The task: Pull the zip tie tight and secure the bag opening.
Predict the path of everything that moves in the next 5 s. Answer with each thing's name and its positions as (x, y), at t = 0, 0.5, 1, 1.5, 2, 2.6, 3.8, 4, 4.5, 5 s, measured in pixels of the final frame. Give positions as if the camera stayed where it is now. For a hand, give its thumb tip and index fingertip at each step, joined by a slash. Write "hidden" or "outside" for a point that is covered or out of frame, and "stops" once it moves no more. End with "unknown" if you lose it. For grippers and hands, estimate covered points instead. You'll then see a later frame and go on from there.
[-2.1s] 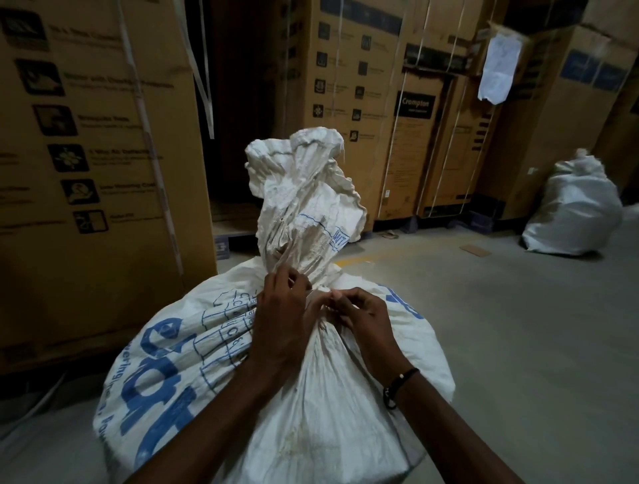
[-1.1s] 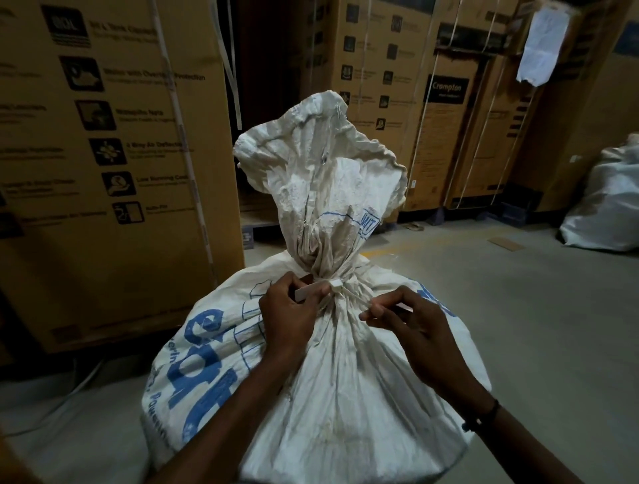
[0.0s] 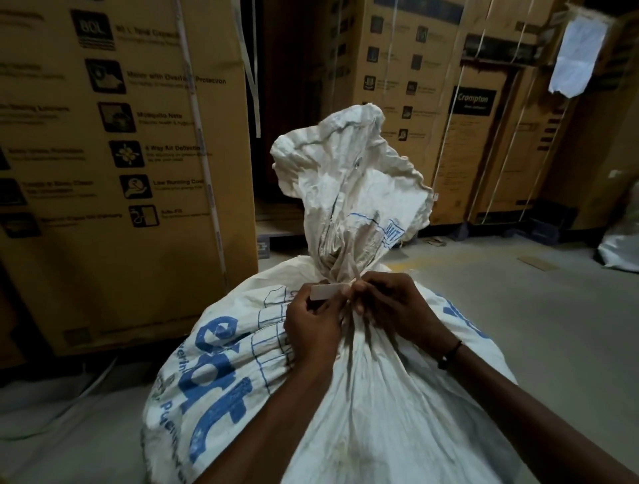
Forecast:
white woven sack with blue print: (344, 344) (347, 351) (349, 364) (349, 380) (342, 374) (336, 373) (334, 380) (331, 379) (336, 375) (337, 373)
white zip tie with tag: (344, 288) (352, 291) (355, 301) (354, 304) (351, 301) (348, 296) (345, 298) (339, 300) (349, 298) (354, 297)
left hand: (347, 288)/(333, 289) (345, 286)/(333, 289) (349, 296)/(335, 297) (344, 297)/(334, 297) (343, 294)/(329, 297) (329, 303)/(326, 291) (337, 307)/(339, 303) (341, 310)/(340, 303) (336, 303)/(338, 295) (349, 299)/(354, 290)
right hand: (359, 280)/(352, 298) (375, 278)/(367, 299) (383, 294)/(371, 301) (376, 297)/(369, 310) (372, 293)/(363, 302) (367, 302)/(370, 301) (361, 300)/(355, 278) (357, 300)/(345, 287) (370, 302)/(360, 296) (368, 298)/(360, 293)

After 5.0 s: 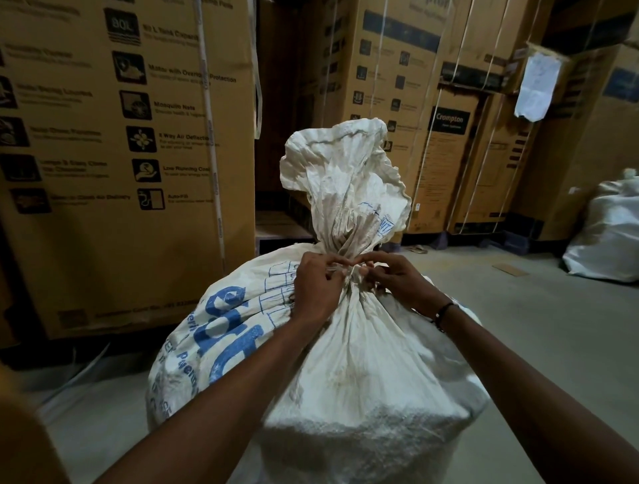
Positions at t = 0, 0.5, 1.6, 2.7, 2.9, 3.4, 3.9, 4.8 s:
white woven sack with blue print: (334, 334) (330, 335) (338, 343) (340, 358) (341, 358) (342, 358) (342, 362) (340, 363)
white zip tie with tag: (349, 267) (345, 267) (360, 277) (356, 294) (356, 290) stops
left hand: (345, 268)/(350, 260) (325, 270)/(329, 268) (347, 261)/(343, 260) (349, 277)/(352, 284) (339, 282)/(348, 287) (336, 282)/(346, 287) (338, 285)/(351, 288) (345, 287)/(349, 283)
right hand: (362, 268)/(355, 265) (356, 267)/(352, 265) (379, 293)/(359, 252) (363, 276)/(366, 276) (365, 275)/(360, 273) (363, 276)/(360, 266) (367, 272)/(362, 271) (362, 274)/(357, 274)

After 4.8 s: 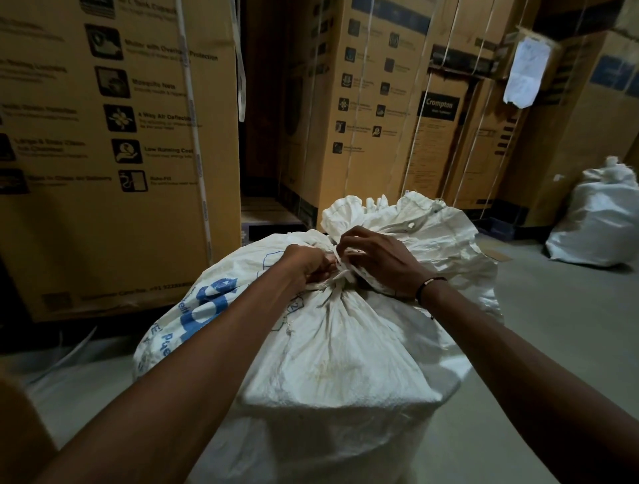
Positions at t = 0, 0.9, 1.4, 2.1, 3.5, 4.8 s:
white woven sack with blue print: (321, 339) (322, 340) (321, 338) (321, 335) (320, 331) (321, 325)
white zip tie with tag: (338, 266) (344, 263) (344, 262) (346, 262) (345, 259) (345, 254)
left hand: (327, 267)/(332, 263) (342, 266)/(330, 254) (340, 269)/(328, 256) (343, 265)/(331, 254) (344, 269)/(336, 258) (338, 258)/(350, 246)
right hand: (343, 254)/(338, 255) (350, 260)/(350, 256) (351, 263)/(361, 250) (352, 253)/(354, 252) (354, 267)/(362, 251) (353, 241)/(350, 237)

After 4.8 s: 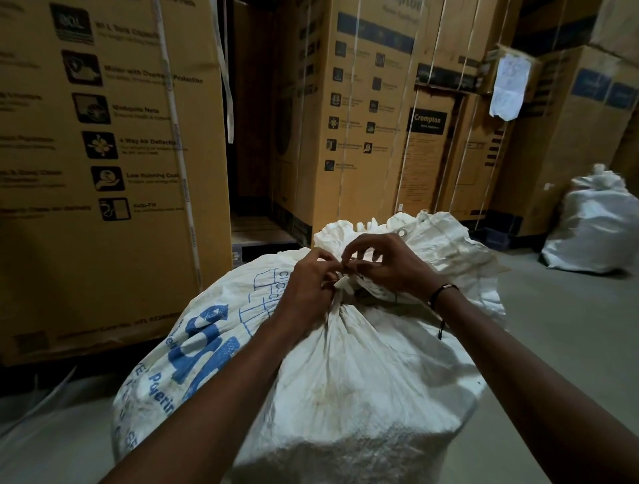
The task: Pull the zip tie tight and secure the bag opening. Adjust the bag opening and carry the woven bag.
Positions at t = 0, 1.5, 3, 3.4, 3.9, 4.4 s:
white woven sack with blue print: (319, 359) (320, 366) (330, 284) (337, 219) (352, 158) (346, 168)
white zip tie with tag: (342, 279) (342, 287) (337, 228) hidden hidden hidden
left hand: (335, 284)/(347, 270) (343, 290)/(328, 271) (337, 233)/(347, 225) (357, 189)/(357, 185) (368, 139)/(364, 141) (360, 137)/(348, 151)
right hand: (350, 265)/(347, 261) (355, 277)/(359, 267) (363, 217)/(367, 206) (418, 149)/(429, 139) (442, 150)/(454, 167) (374, 158)/(371, 167)

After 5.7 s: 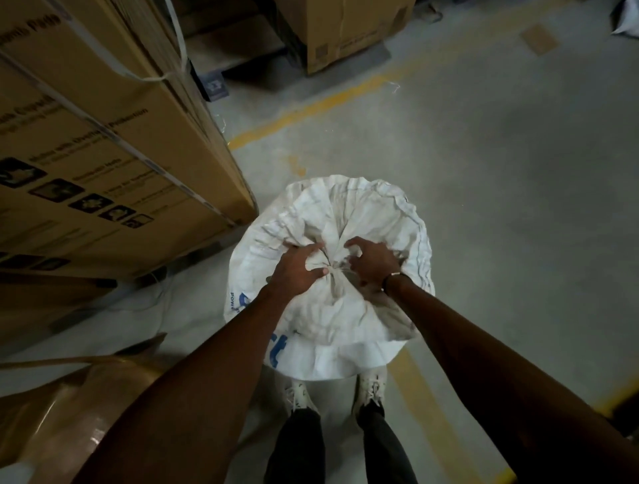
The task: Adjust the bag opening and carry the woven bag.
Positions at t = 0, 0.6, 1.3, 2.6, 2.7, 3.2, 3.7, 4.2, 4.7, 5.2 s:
left hand: (328, 272)/(318, 247) (336, 290)/(314, 240) (336, 272)/(308, 239) (317, 240)/(290, 245) (321, 227)/(298, 239) (324, 202)/(311, 207) (349, 214)/(332, 203) (347, 191)/(313, 187) (342, 178)/(340, 193) (340, 174)/(346, 195)
right hand: (350, 258)/(347, 247) (332, 267)/(353, 250) (375, 258)/(386, 244) (374, 239)/(387, 213) (377, 225)/(386, 212) (379, 196)/(383, 211) (352, 189)/(358, 184) (347, 213)/(344, 203) (347, 203)/(346, 186) (344, 196)/(341, 199)

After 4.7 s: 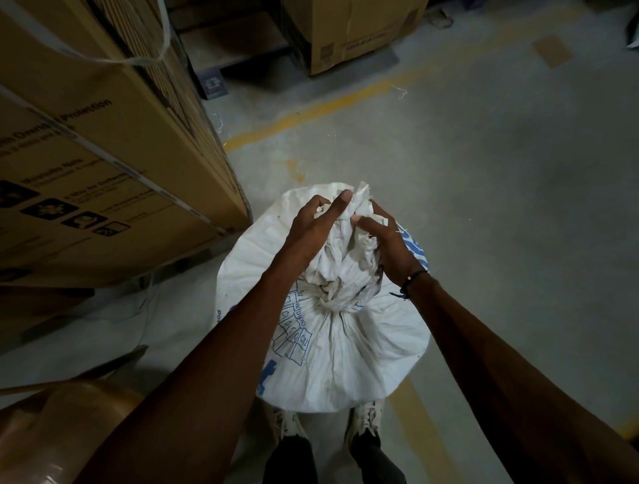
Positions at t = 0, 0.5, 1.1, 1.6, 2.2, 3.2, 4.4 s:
white woven sack with blue print: (324, 304) (324, 307) (326, 308) (321, 308) (320, 307) (322, 376) hidden
left hand: (346, 191)/(342, 207) (344, 187)/(349, 209) (343, 215)/(335, 226) (326, 194)/(316, 213) (333, 207)/(334, 225) (379, 192)/(360, 227) unknown
right hand: (350, 219)/(349, 199) (347, 211)/(343, 214) (355, 194)/(351, 220) (329, 252)/(348, 228) (336, 213)/(329, 220) (383, 223)/(353, 233) unknown

